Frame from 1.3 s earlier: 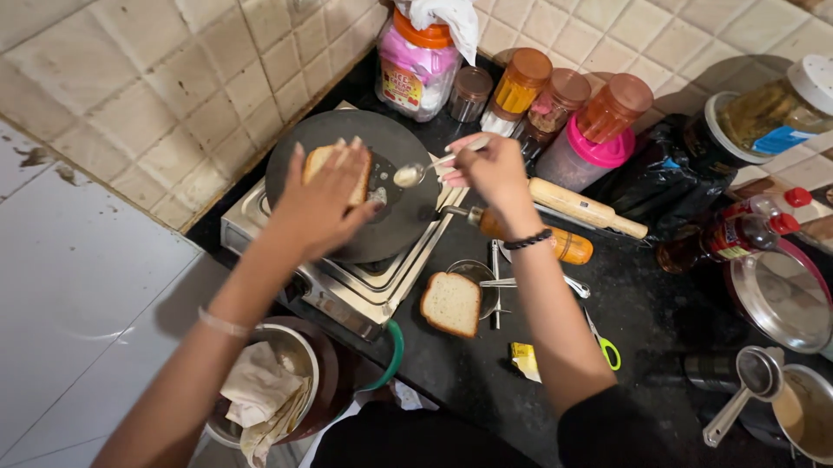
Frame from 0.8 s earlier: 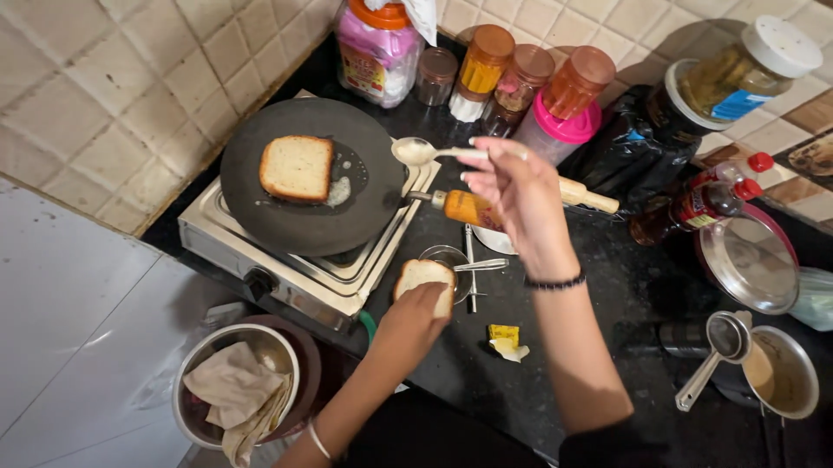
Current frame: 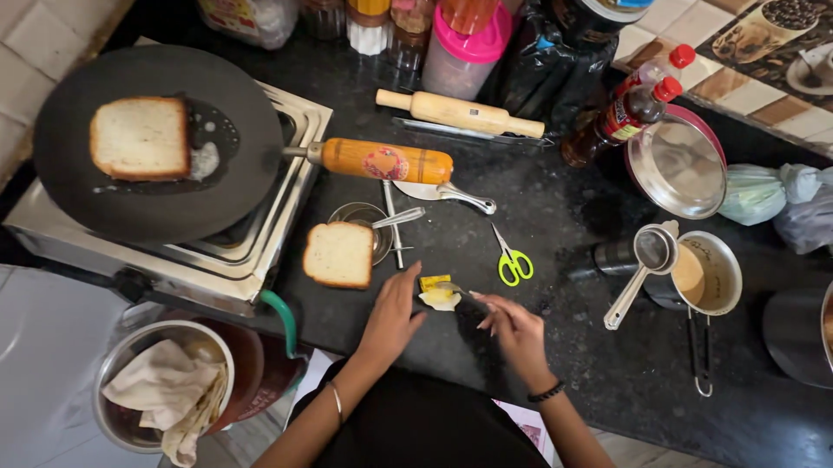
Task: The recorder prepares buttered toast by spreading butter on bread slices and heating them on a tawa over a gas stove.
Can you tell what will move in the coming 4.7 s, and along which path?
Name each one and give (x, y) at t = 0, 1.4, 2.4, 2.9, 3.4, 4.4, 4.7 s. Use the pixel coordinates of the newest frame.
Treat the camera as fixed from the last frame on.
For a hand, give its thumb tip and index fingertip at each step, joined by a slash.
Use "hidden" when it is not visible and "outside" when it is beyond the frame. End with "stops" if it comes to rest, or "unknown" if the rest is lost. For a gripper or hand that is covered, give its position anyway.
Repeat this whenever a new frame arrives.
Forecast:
metal spoon: (463, 291) (478, 293) (481, 272) (368, 137) (254, 107) (246, 99) (232, 86)
bread slice: (338, 255) (338, 255) (338, 255) (352, 258) (355, 260) (157, 236) (154, 205)
small pat of butter: hidden hidden (454, 271) (329, 150) (240, 144) (232, 129) (223, 123)
left hand: (423, 318)/(416, 264) (432, 298)/(426, 266) (422, 309)/(409, 276) (353, 272)/(305, 245) (333, 267)/(317, 261) (99, 267)/(82, 255) (98, 232)/(84, 218)
right hand: (495, 306)/(484, 300) (494, 295)/(480, 294) (529, 278)/(511, 273) (447, 113)/(423, 117) (261, 64)/(257, 80) (256, 55)/(252, 65) (248, 56)/(241, 64)

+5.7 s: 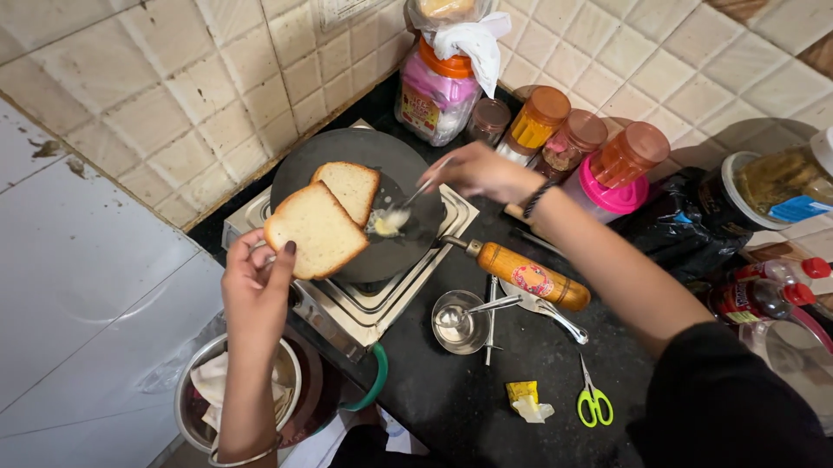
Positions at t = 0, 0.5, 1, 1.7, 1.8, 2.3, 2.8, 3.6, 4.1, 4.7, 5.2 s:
metal spoon: (411, 199) (414, 196) (432, 169) (401, 201) (395, 219) (367, 214) (431, 180) (444, 176) (422, 190) (391, 225) (418, 201)
bread slice: (348, 190) (348, 190) (348, 190) (348, 190) (348, 190) (348, 190) (348, 190) (329, 187) (310, 181) stops
bread slice: (315, 231) (334, 232) (346, 214) (314, 216) (314, 215) (298, 214) (377, 231) (388, 222) (374, 215) stops
small pat of butter: (385, 226) (398, 188) (396, 190) (375, 256) (375, 254) (360, 260) hidden hidden hidden hidden hidden
left hand: (288, 247)/(273, 230) (310, 244)/(296, 228) (326, 230)/(306, 214) (295, 237)/(271, 217) (295, 236)/(270, 217) (276, 237)/(253, 218) (357, 234)/(332, 217) (363, 236)/(372, 218) (344, 242)/(367, 216) (296, 218)/(336, 195) (300, 218)/(317, 191)
right hand: (440, 170)/(428, 176) (440, 180)/(433, 182) (459, 157)/(447, 160) (417, 180)/(410, 183) (411, 192)/(405, 197) (383, 191)/(378, 195) (451, 162)/(443, 164) (466, 151)/(457, 158) (441, 165)/(432, 170) (398, 203)/(398, 208) (444, 188)/(433, 191)

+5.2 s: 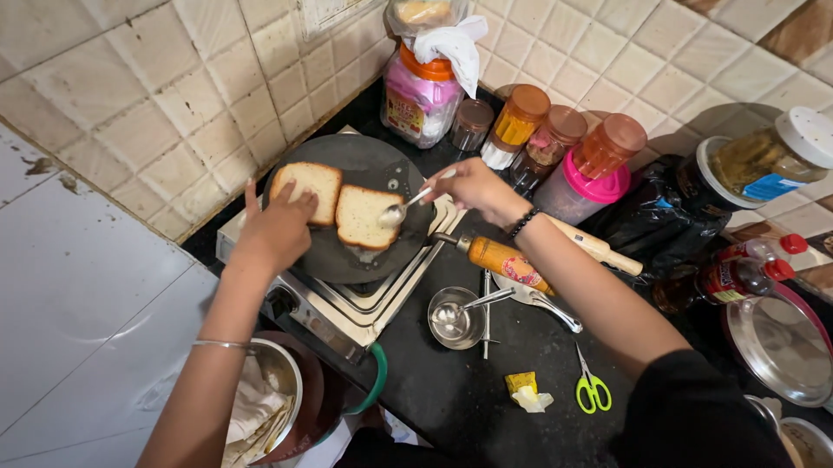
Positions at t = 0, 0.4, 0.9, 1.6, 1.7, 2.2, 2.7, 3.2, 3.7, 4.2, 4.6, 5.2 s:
metal spoon: (410, 202) (417, 183) (397, 182) (398, 181) (400, 180) (418, 189) (397, 198) (358, 170) (343, 184) (334, 189) (381, 192) (409, 208)
left hand: (296, 225)/(312, 197) (306, 235)/(314, 206) (314, 228)/(331, 197) (302, 222)/(318, 189) (307, 226)/(324, 188) (350, 249)/(355, 201) (336, 241)/(340, 186) (302, 230)/(297, 178) (289, 228)/(285, 174) (282, 230)/(280, 175) (282, 232)/(280, 177) (316, 235)/(325, 185)
right hand: (434, 187)/(425, 191) (441, 166)/(432, 170) (418, 166)/(413, 171) (416, 158)/(408, 164) (423, 161)/(414, 164) (443, 168)/(434, 172) (414, 175)/(408, 179) (386, 152)/(374, 158) (371, 161)/(359, 166) (357, 176)/(348, 175) (398, 166)/(391, 175) (429, 188)/(423, 191)

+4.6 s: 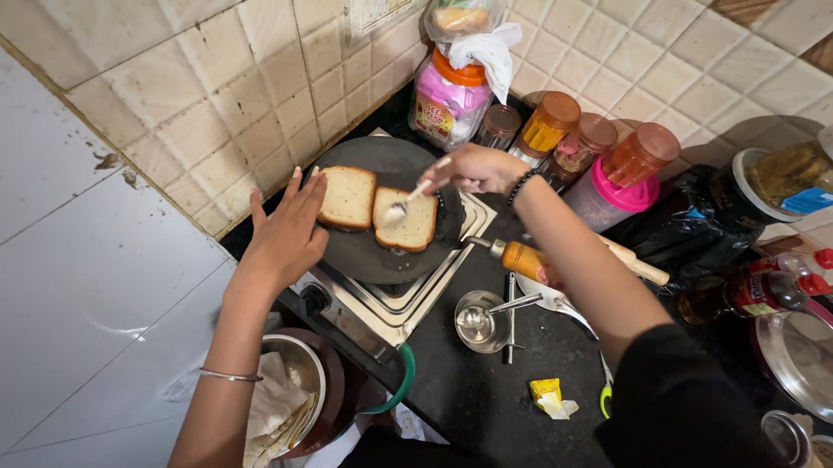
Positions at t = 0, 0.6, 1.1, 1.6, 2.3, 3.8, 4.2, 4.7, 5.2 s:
metal spoon: (413, 195) (438, 213) (449, 189) (443, 183) (445, 183) (394, 177) (378, 198) (357, 196) (395, 170)
left hand: (318, 231)/(318, 177) (350, 236)/(361, 186) (363, 238)/(371, 188) (361, 241)/(366, 194) (376, 236)/(374, 193) (336, 240)/(329, 199) (319, 245)/(314, 201) (311, 249)/(305, 205) (335, 254)/(331, 209)
right hand: (431, 171)/(423, 179) (460, 194)/(453, 196) (478, 171)/(465, 174) (473, 168)/(462, 170) (475, 171)/(462, 171) (425, 164)/(414, 167) (407, 184)/(402, 184) (386, 179)/(379, 183) (433, 164)/(420, 167)

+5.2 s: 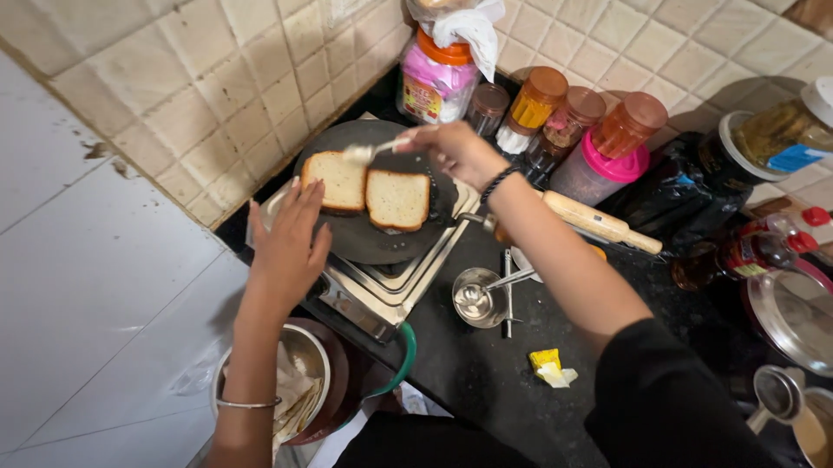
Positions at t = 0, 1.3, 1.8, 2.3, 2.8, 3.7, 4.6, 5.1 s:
metal spoon: (380, 147) (568, 149) (559, 133) (533, 135) (520, 136) (445, 184) (441, 175) (413, 174)
bread slice: (397, 199) (397, 199) (397, 199) (397, 199) (397, 199) (397, 199) (396, 196) (357, 191)
left hand: (325, 229)/(318, 185) (519, 356)/(520, 342) (419, 239)/(415, 230) (411, 228)/(407, 222) (412, 229)/(409, 224) (385, 203)/(383, 195) (396, 193)/(389, 181) (364, 186)/(346, 180)
right hand: (418, 139)/(405, 143) (638, 165)/(609, 156) (629, 146)/(602, 141) (595, 145)/(566, 143) (580, 147)/(551, 141) (473, 169)/(461, 171) (462, 165)/(451, 168) (445, 156)/(432, 162)

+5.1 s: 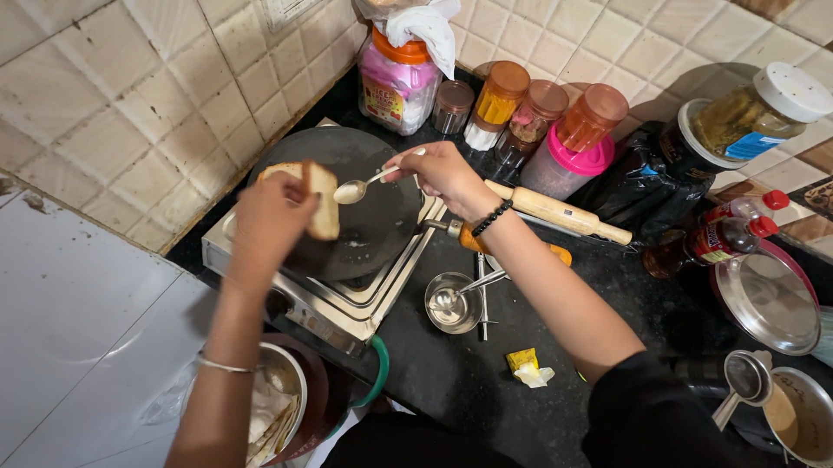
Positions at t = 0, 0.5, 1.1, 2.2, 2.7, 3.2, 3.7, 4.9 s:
metal spoon: (371, 179) (378, 183) (360, 177) (336, 191) (399, 179) (387, 227) (355, 202) (418, 210)
bread slice: (279, 177) (279, 177) (279, 177) (281, 176) (342, 239) (338, 242) (334, 224) (334, 224)
bread slice: (316, 200) (304, 202) (299, 196) (270, 200) (320, 213) (319, 212) (305, 201) (305, 189)
left hand: (319, 197)/(301, 191) (260, 185)/(256, 185) (266, 186)/(257, 185) (237, 198)/(225, 202) (339, 205)/(323, 187) (293, 230)/(276, 202) (296, 226)/(268, 190) (272, 207)/(274, 191)
right hand: (403, 159)/(390, 166) (406, 162)/(396, 168) (389, 157)/(379, 164) (357, 177)/(345, 182) (421, 161)/(413, 168) (408, 207)/(399, 216) (387, 187)/(375, 192) (455, 199)/(441, 199)

